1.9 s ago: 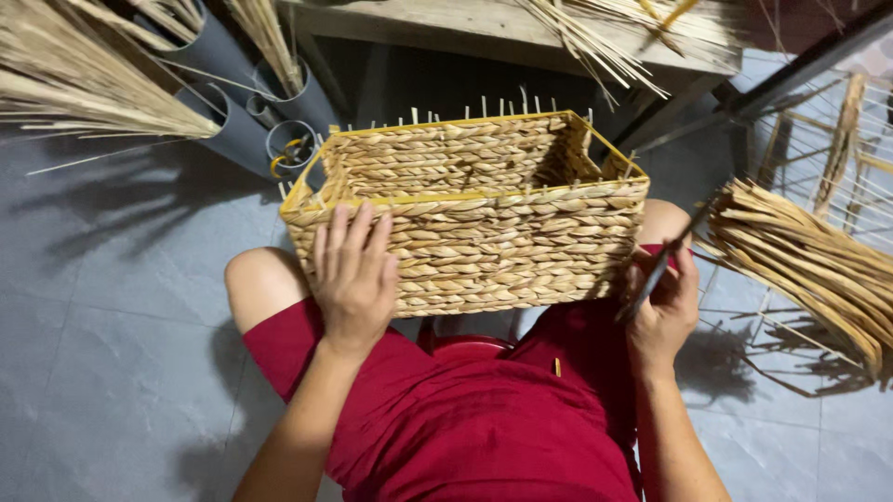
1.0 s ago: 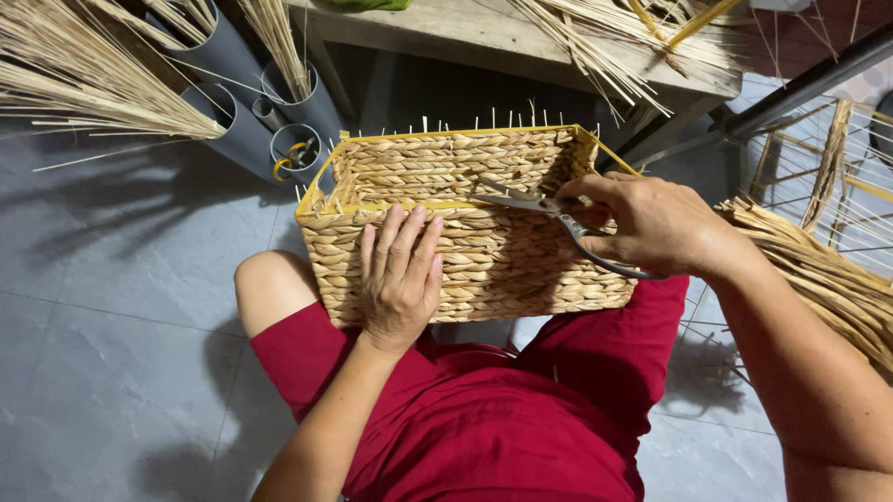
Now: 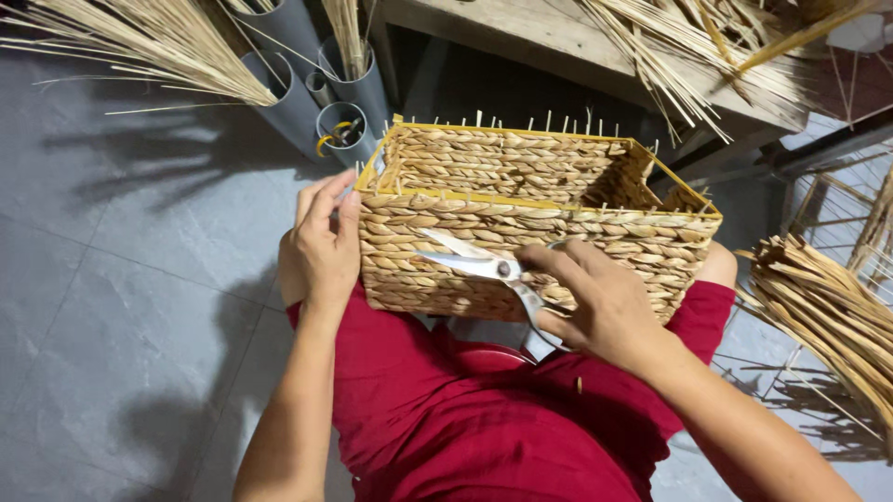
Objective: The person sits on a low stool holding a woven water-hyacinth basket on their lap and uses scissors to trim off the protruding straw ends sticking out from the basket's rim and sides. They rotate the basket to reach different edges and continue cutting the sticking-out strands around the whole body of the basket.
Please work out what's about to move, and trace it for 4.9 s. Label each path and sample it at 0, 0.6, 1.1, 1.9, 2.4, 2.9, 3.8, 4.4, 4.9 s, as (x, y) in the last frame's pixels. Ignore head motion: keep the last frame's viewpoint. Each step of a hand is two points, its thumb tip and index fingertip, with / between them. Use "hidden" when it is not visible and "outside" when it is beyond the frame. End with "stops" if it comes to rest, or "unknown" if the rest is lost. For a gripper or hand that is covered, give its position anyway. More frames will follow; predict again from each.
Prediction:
large metal scissors: (505, 269) (449, 182) (446, 185) (438, 269) (428, 258) (488, 271) (575, 281) (562, 269) (683, 284)
left hand: (356, 197)/(349, 175) (384, 201)/(361, 182) (385, 200)/(362, 183) (385, 197)/(374, 187) (391, 198)/(370, 187) (459, 195)/(464, 164) (551, 214)/(552, 200) (562, 224)/(539, 219) (571, 226)/(566, 202)
right hand: (539, 309)/(531, 249) (463, 232)/(477, 171) (460, 229)/(463, 174) (488, 272)/(457, 238) (473, 266)/(447, 226) (525, 281)/(511, 241) (589, 293)/(601, 256) (595, 272)/(586, 237) (685, 317)/(712, 268)

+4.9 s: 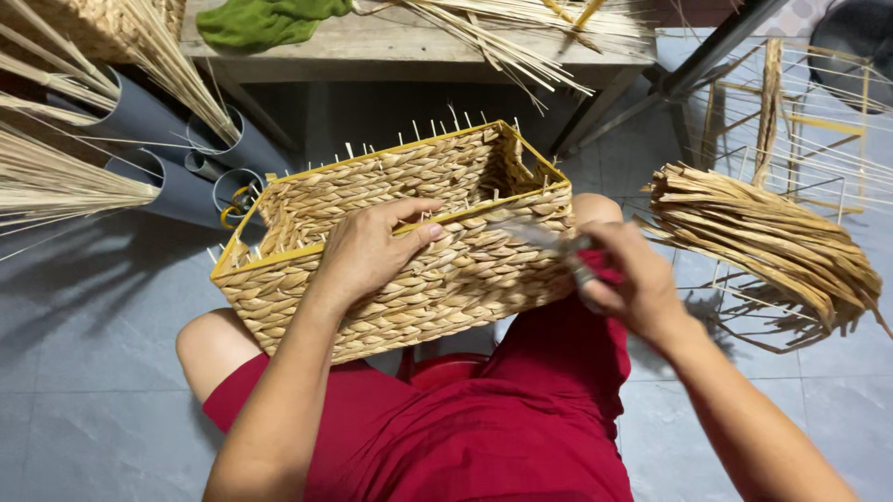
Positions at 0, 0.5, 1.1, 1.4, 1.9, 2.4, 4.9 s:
large metal scissors: (569, 247) (590, 200) (581, 192) (576, 219) (537, 253) (531, 231) (627, 220)
left hand: (439, 232)/(433, 208) (438, 227)/(436, 208) (437, 225)/(436, 208) (462, 216)/(460, 189) (520, 203)/(515, 197) (515, 204)/(513, 193) unknown
right hand: (583, 277)/(588, 224) (596, 254)/(610, 189) (604, 231)/(603, 182) (592, 255)/(591, 198) (569, 280)/(549, 226) (554, 268)/(545, 203) (606, 225)/(606, 208)

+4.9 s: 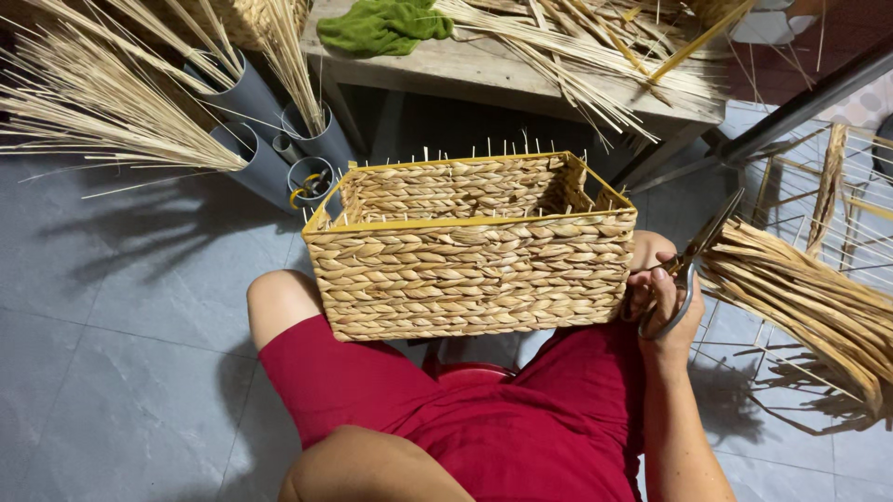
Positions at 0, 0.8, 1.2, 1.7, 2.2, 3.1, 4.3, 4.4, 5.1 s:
large metal scissors: (684, 261) (685, 263) (682, 266) (633, 300) (625, 292) (621, 282) (625, 282) (596, 292) (550, 282)
right hand: (662, 262)/(663, 247) (660, 266)/(663, 250) (657, 272)/(661, 253) (643, 333)/(643, 283) (647, 318)/(637, 278) (646, 305)/(634, 267) (615, 305)/(631, 264) (609, 317)/(609, 274) (578, 297)/(555, 262)

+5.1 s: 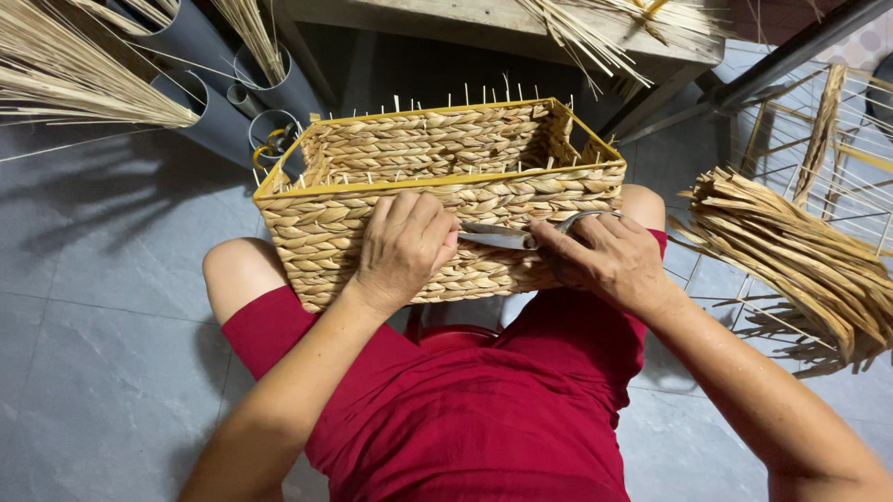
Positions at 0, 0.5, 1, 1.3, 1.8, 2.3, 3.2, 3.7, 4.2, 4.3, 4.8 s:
large metal scissors: (530, 241) (527, 241) (525, 241) (534, 253) (573, 256) (560, 262) (550, 260) (603, 234) (569, 238) (547, 233) (485, 203)
left hand: (452, 229)/(446, 224) (451, 219)/(449, 222) (452, 220)/(448, 221) (441, 201)/(433, 205) (464, 261)/(461, 247) (474, 246)/(468, 247) (475, 260)/(468, 261) (406, 174)/(400, 177) (399, 202)/(397, 173) (398, 202)/(398, 190) (395, 204)/(400, 196)
right hand: (560, 256)/(535, 219) (558, 258)/(533, 218) (555, 259)/(532, 220) (562, 265)/(544, 229) (597, 275)/(580, 237) (581, 275)/(566, 244) (577, 274)/(560, 243) (593, 250)/(607, 214) (585, 264)/(575, 221) (571, 261)/(555, 216) (524, 222)/(485, 180)

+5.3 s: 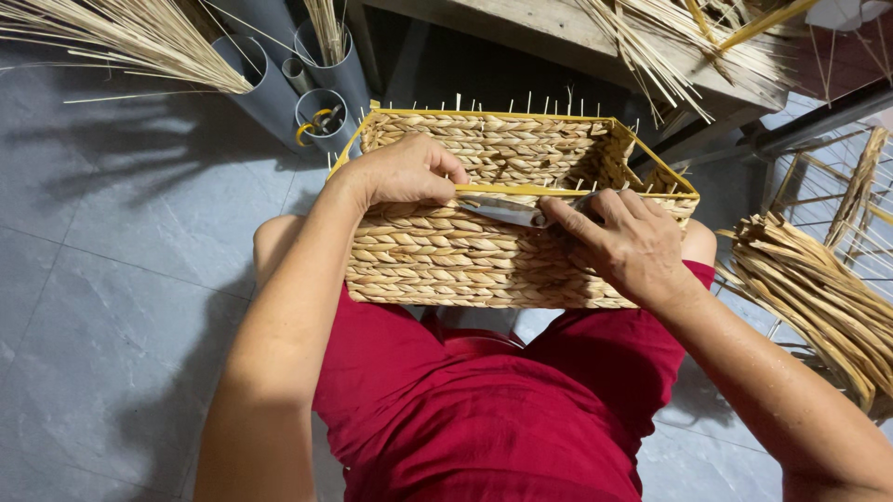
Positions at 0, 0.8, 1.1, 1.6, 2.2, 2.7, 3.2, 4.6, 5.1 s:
woven rectangular basket: (509, 209) (513, 205) (522, 206) (482, 210) (544, 228) (539, 271) (519, 276) (529, 273) (509, 274)
large metal scissors: (539, 218) (715, 234) (719, 223) (711, 240) (793, 231) (714, 281) (702, 320) (523, 359) (676, 351)
left hand: (447, 201)/(460, 200) (306, 109)/(314, 86) (347, 179)/(334, 140) (620, 193)/(598, 171) (428, 110)/(409, 152) (413, 193)/(418, 185) (368, 317)/(356, 288) (431, 344)/(428, 338) (516, 353)/(523, 335)
right hand: (571, 244)/(545, 198) (680, 225)/(711, 199) (687, 232)/(705, 212) (683, 234)/(721, 203) (777, 247)/(755, 208) (662, 307)/(689, 276) (649, 342)/(688, 302) (565, 398)/(534, 338) (685, 388)/(688, 334)

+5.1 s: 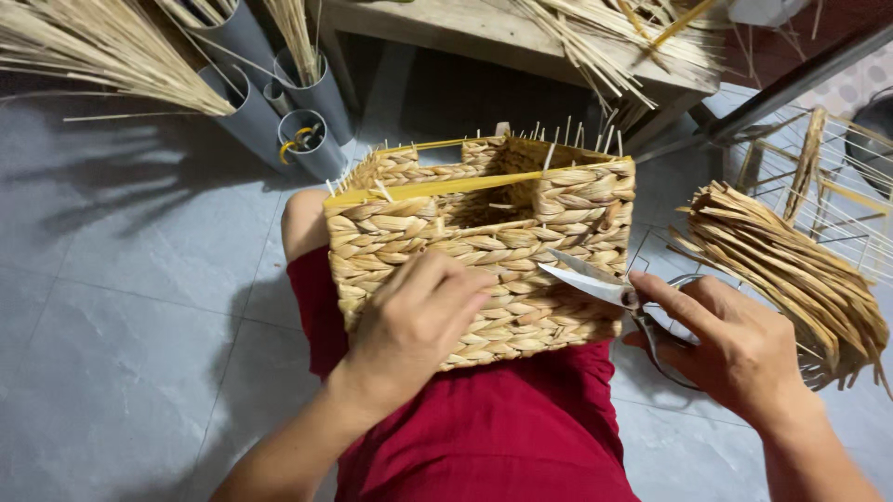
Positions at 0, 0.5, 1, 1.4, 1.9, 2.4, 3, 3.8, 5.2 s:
large metal scissors: (629, 297) (607, 302) (631, 303) (634, 333) (620, 336) (688, 275) (660, 244) (652, 343) (637, 291)
left hand: (477, 300)/(479, 280) (508, 278)/(506, 273) (495, 280)/(496, 266) (522, 329)/(525, 311) (542, 310)/(538, 302) (565, 229)/(573, 210) (605, 203)/(618, 193) (545, 339)/(550, 335) (485, 346)/(499, 323)
right hand: (644, 332)/(635, 276) (636, 329)/(617, 276) (650, 337)/(637, 283) (649, 355)/(640, 307) (649, 366)/(629, 311) (678, 314)/(700, 253) (658, 281)/(674, 223) (665, 359)/(659, 317) (612, 330)/(638, 267)

